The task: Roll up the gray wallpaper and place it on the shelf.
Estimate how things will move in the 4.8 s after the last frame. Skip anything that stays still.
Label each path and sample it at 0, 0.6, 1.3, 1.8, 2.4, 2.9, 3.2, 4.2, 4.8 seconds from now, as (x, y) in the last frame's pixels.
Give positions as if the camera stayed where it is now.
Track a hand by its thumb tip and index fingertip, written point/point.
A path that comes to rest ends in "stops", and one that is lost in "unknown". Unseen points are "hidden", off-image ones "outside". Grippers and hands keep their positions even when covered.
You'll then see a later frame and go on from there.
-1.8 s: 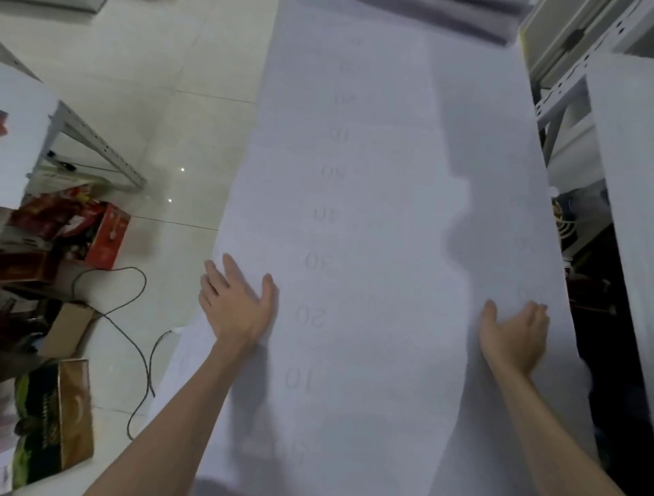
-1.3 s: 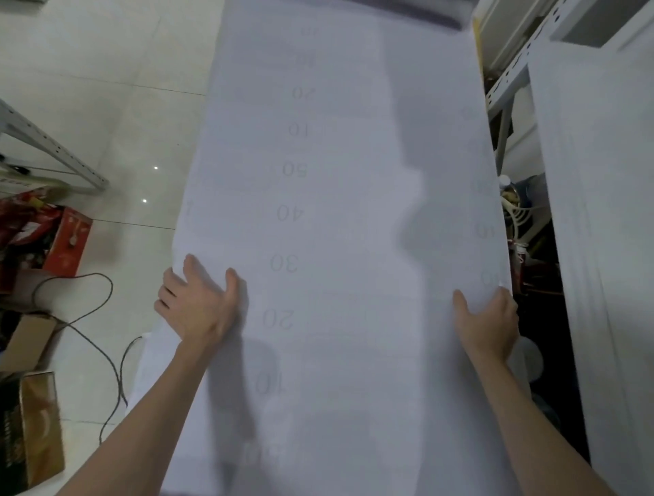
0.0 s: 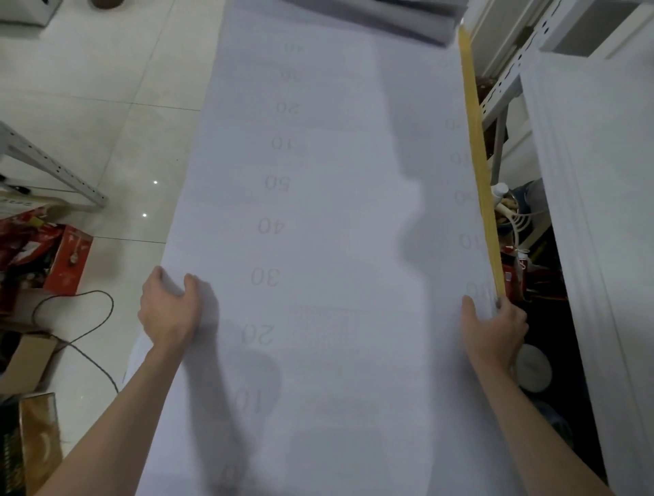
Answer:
gray wallpaper with gold pattern: (329, 235) (338, 239) (341, 212) (338, 201) (336, 199) (334, 212) (332, 222) (340, 303) (339, 328)
left hand: (189, 275)/(156, 271) (202, 280)/(173, 272) (212, 213)/(200, 224) (225, 185)/(200, 178) (213, 184)/(191, 174) (217, 208)/(207, 213) (200, 252)/(183, 252) (170, 400)/(154, 398) (151, 480)/(139, 472)
right hand: (465, 300)/(494, 299) (481, 298)/(496, 302) (476, 239)/(492, 242) (463, 214)/(486, 219) (475, 210)/(478, 218) (470, 234)/(481, 233) (481, 279)/(489, 280) (495, 401)/(511, 395) (507, 457)/(520, 453)

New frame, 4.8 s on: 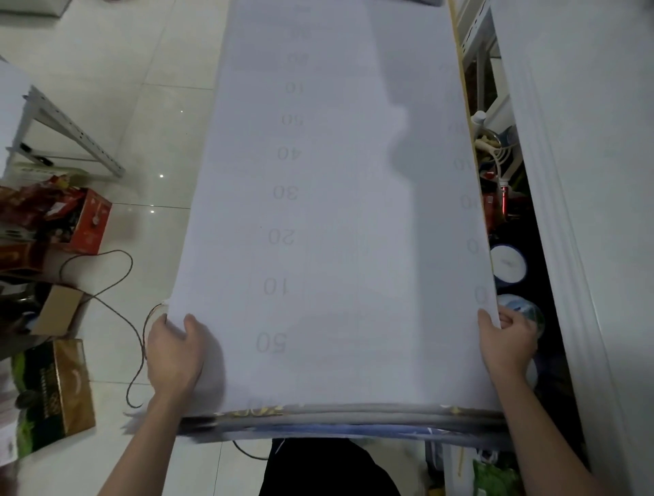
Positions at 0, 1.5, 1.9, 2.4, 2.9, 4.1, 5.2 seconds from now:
gray wallpaper with gold pattern: (335, 169) (339, 186) (336, 181) (345, 190) (346, 245) (344, 247) (345, 250)
left hand: (188, 316)/(177, 319) (162, 366)/(161, 358) (169, 376)/(172, 387) (297, 391)/(290, 388) (293, 377)/(302, 344) (294, 330)/(306, 312) (298, 309)/(302, 299)
right hand: (480, 312)/(492, 312) (482, 370)/(498, 368) (488, 386)/(512, 386) (388, 406)/(391, 398) (389, 338)/(385, 340) (387, 328)/(388, 314) (397, 314)/(392, 299)

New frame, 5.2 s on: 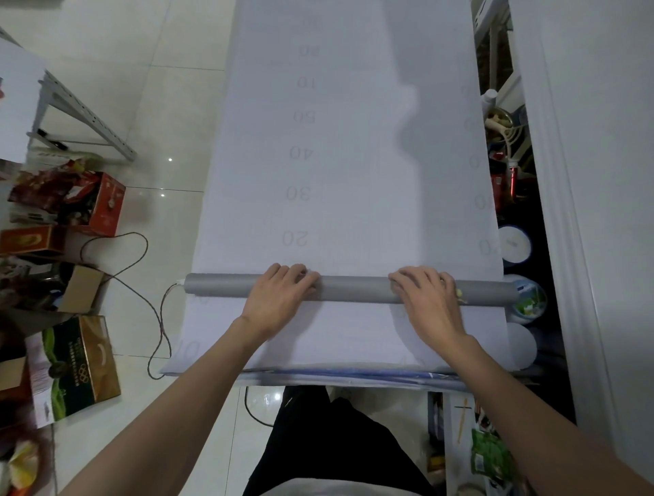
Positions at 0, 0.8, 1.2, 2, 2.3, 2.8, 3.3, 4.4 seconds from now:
gray wallpaper with gold pattern: (353, 230) (349, 232) (349, 231) (347, 233) (349, 235) (350, 239) (352, 242) (352, 244)
left hand: (308, 285)/(311, 276) (308, 287)/(308, 267) (309, 281)/(309, 263) (308, 280)/(306, 259) (307, 285)/(305, 259) (305, 282)/(301, 267) stops
right hand: (401, 291)/(397, 277) (394, 288)/(401, 271) (394, 284)/(402, 265) (395, 284)/(405, 266) (398, 292)/(406, 271) (400, 286)/(408, 272) (407, 287)/(412, 272) (400, 289)/(416, 266)

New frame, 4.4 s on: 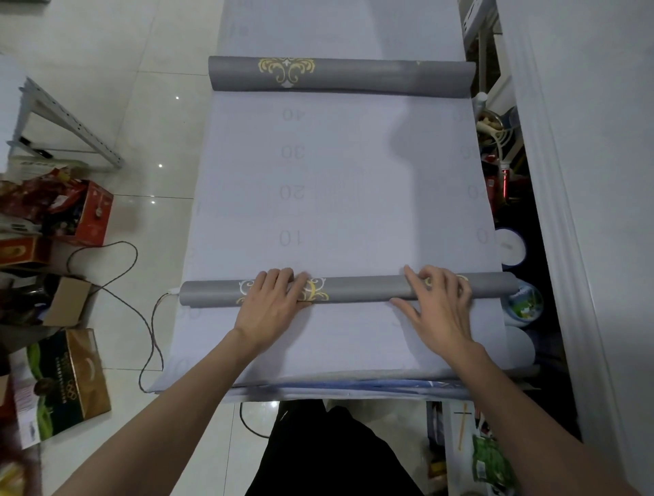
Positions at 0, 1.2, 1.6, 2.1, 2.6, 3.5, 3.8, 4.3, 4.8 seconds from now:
gray wallpaper with gold pattern: (347, 251) (350, 252) (348, 258) (349, 265) (350, 270) (351, 278) stops
left hand: (307, 297)/(298, 274) (311, 284)/(302, 271) (313, 295)/(302, 274) (312, 298)/(302, 272) (313, 296)/(302, 277) (316, 301)/(302, 280) (314, 293)/(303, 278) (315, 295)/(301, 275) (312, 298)/(296, 271)
right hand: (397, 296)/(412, 272) (398, 291)/(403, 272) (392, 296)/(397, 275) (390, 302)/(398, 276) (396, 295)/(401, 275) (390, 305)/(397, 278) (398, 294)/(401, 274) (394, 299)/(402, 271) (391, 301)/(406, 271)

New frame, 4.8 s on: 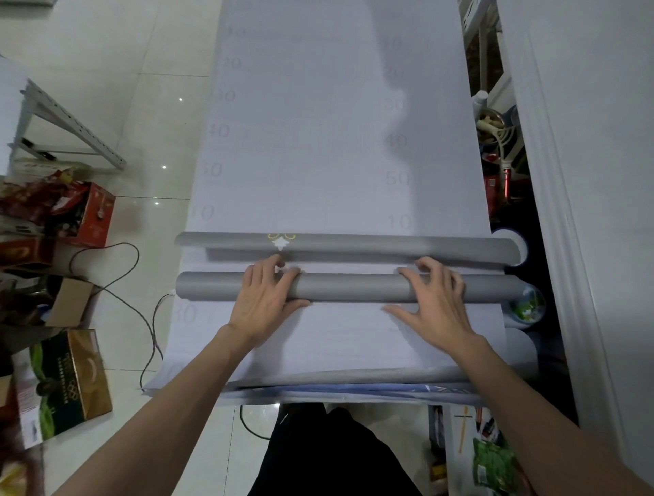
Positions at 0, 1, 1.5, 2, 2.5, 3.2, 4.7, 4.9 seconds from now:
gray wallpaper with gold pattern: (349, 282) (354, 285) (356, 278) (337, 259) (441, 265) outside hidden hidden
gray wallpaper with gold pattern: (342, 148) (342, 148) (342, 148) (342, 148) (342, 148) (342, 148) (337, 163) (338, 169)
left hand: (307, 300)/(291, 273) (307, 288)/(292, 272) (296, 292)/(297, 263) (271, 267)/(264, 251) (366, 234)/(379, 207) outside (274, 383)/(274, 378) (261, 370)/(270, 358)
right hand: (388, 303)/(403, 273) (402, 292)/(415, 276) (408, 292)/(409, 268) (392, 275)/(397, 256) (478, 333)/(525, 316) outside (378, 376)/(379, 363) (384, 365)/(384, 368)

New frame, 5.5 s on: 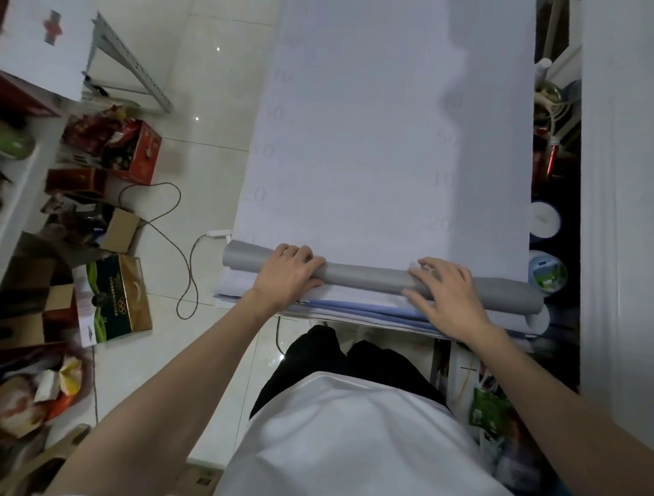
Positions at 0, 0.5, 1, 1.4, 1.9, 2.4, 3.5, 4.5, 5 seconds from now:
left hand: (322, 276)/(320, 260) (314, 252)/(324, 246) (326, 260)/(332, 244) (327, 253)/(329, 231) (337, 238)/(335, 217) (335, 231)/(338, 216) (340, 240)/(342, 213) (337, 237)/(335, 216) (338, 238)/(333, 219)
right hand: (411, 290)/(415, 274) (416, 266)/(416, 264) (414, 279)/(422, 263) (414, 273)/(424, 246) (424, 252)/(430, 233) (428, 243)/(434, 230) (426, 255)/(435, 234) (432, 247)/(435, 233) (426, 258)/(433, 239)

